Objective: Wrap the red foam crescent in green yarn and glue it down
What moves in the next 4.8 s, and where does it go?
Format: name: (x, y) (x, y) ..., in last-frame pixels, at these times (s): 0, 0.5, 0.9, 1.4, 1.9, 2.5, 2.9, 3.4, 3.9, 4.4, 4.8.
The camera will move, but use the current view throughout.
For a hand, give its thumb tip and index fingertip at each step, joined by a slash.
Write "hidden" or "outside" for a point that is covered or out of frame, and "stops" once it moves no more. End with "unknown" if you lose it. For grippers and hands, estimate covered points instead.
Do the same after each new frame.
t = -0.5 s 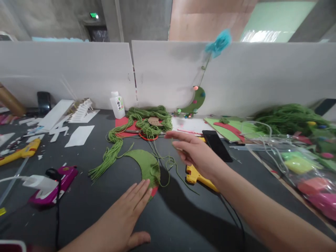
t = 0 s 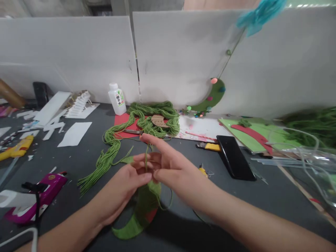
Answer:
yarn-wrapped red foam crescent: (148, 200) (148, 199) (148, 199) (148, 199) (148, 199) (148, 199) (148, 192) (149, 201) (147, 198) (160, 178) (159, 190)
long green yarn strand: (146, 158) (181, 149) (159, 161) (171, 165) (174, 138) (170, 160) (174, 163) (184, 176) stops
left hand: (153, 172)/(156, 169) (153, 163)/(152, 174) (147, 146)/(146, 154) (166, 151)/(174, 161) (146, 153)/(147, 156) (155, 175)/(149, 187) (138, 202)/(131, 203) (135, 234)/(133, 214) (140, 233)/(140, 211) (152, 212)/(148, 211) (158, 208)/(162, 191)
right hand: (159, 174)/(143, 136) (212, 125)/(213, 103) (172, 207)/(167, 210) (185, 130)/(187, 132) (217, 115)/(217, 114) (159, 184)/(144, 166) (163, 187)/(162, 195) (157, 213)/(151, 219) (160, 221)/(160, 230) (178, 198)/(177, 198) (161, 215)/(161, 210)

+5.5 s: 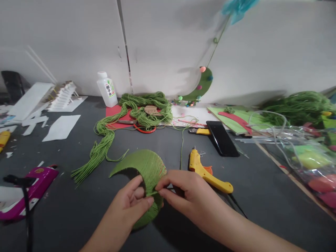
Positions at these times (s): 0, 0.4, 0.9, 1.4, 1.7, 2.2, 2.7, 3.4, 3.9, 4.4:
yarn-wrapped red foam crescent: (154, 174) (153, 175) (154, 174) (146, 170) (148, 172) (129, 150) (139, 177) (138, 161) (150, 170) (141, 155)
left hand: (158, 194)/(157, 177) (159, 199)/(156, 186) (149, 192)/(149, 188) (137, 205)/(143, 190) (126, 196)/(139, 189) (133, 182)/(131, 160) (140, 162)/(144, 148) (123, 168)/(134, 148) (124, 153)/(126, 159) (149, 168)/(152, 173)
right hand: (162, 191)/(157, 197) (160, 192)/(158, 197) (175, 177)/(168, 178) (158, 185)/(154, 182) (144, 209)/(147, 207) (138, 183)/(127, 174) (147, 149)/(156, 159) (182, 144)/(175, 140) (160, 163)/(161, 163) (177, 159)/(170, 151)

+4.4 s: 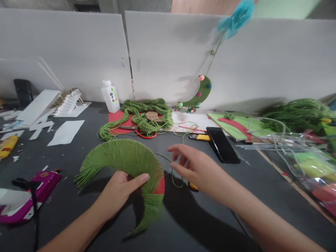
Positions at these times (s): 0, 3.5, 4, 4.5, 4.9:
yarn-wrapped red foam crescent: (143, 161) (135, 150) (135, 150) (137, 150) (139, 149)
yellow hot glue gun: (193, 185) hidden hidden hidden (199, 163)
left hand: (150, 174)/(153, 179) (146, 164)/(140, 176) (145, 163)/(140, 176) (143, 160)/(138, 174) (142, 160)/(137, 175)

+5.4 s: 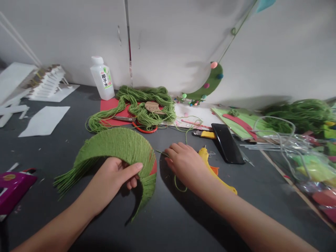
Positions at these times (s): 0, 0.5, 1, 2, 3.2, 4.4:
yarn-wrapped red foam crescent: (138, 149) (135, 150) (140, 153) (142, 155) stops
long green yarn strand: (181, 188) (182, 143) (182, 151) (182, 153) (183, 152) (184, 151)
left hand: (144, 163)/(136, 183) (146, 164)/(143, 179) (148, 171)/(145, 183) (152, 190)/(151, 174) (150, 189)/(152, 178) (151, 173)/(154, 167)
right hand: (170, 157)/(169, 158) (161, 170)/(159, 176) (158, 181)/(155, 190) (158, 184)/(157, 190) (159, 186)/(159, 191) (157, 184)/(160, 182)

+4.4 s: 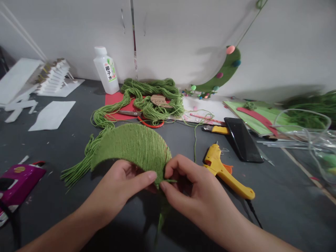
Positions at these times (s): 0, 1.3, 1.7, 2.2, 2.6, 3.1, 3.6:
yarn-wrapped red foam crescent: (149, 149) (145, 149) (149, 148) (150, 150) (152, 150) (152, 153) (157, 152)
long green yarn strand: (195, 147) (195, 146) (195, 142) (196, 138) (199, 139) stops
left hand: (159, 171)/(162, 164) (158, 168)/(160, 168) (154, 169)/(153, 172) (151, 167)/(153, 160) (150, 166)/(152, 156) (148, 167)/(153, 151) (160, 182)/(153, 137)
right hand: (165, 183)/(168, 181) (166, 178)/(171, 175) (174, 179)/(172, 178) (178, 170)/(177, 175) (177, 170)/(174, 175) (174, 169)/(175, 174) (177, 163)/(177, 170)

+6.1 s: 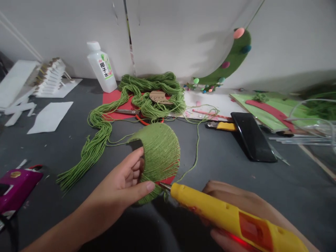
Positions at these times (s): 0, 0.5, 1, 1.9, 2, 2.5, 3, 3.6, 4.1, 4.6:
yarn-wrapped red foam crescent: (162, 157) (163, 155) (162, 153) (160, 152) (159, 152) (149, 145) (154, 152) (143, 148) (141, 144) (142, 145)
yellow hot glue gun: hidden (228, 233) (215, 234) (213, 230) (213, 230) (218, 212) (193, 228) (190, 235) stops
long green yarn strand: (195, 161) (195, 161) (195, 161) (195, 161) (195, 161) (195, 161) (195, 161) (200, 142) stops
left hand: (157, 179)/(153, 147) (158, 181)/(150, 149) (157, 181)/(149, 148) (158, 178)/(145, 146) (158, 177)/(143, 146) (151, 159)/(134, 133) (157, 166)/(139, 137) (144, 163)/(125, 130) (139, 159)/(122, 129) (140, 160)/(124, 130)

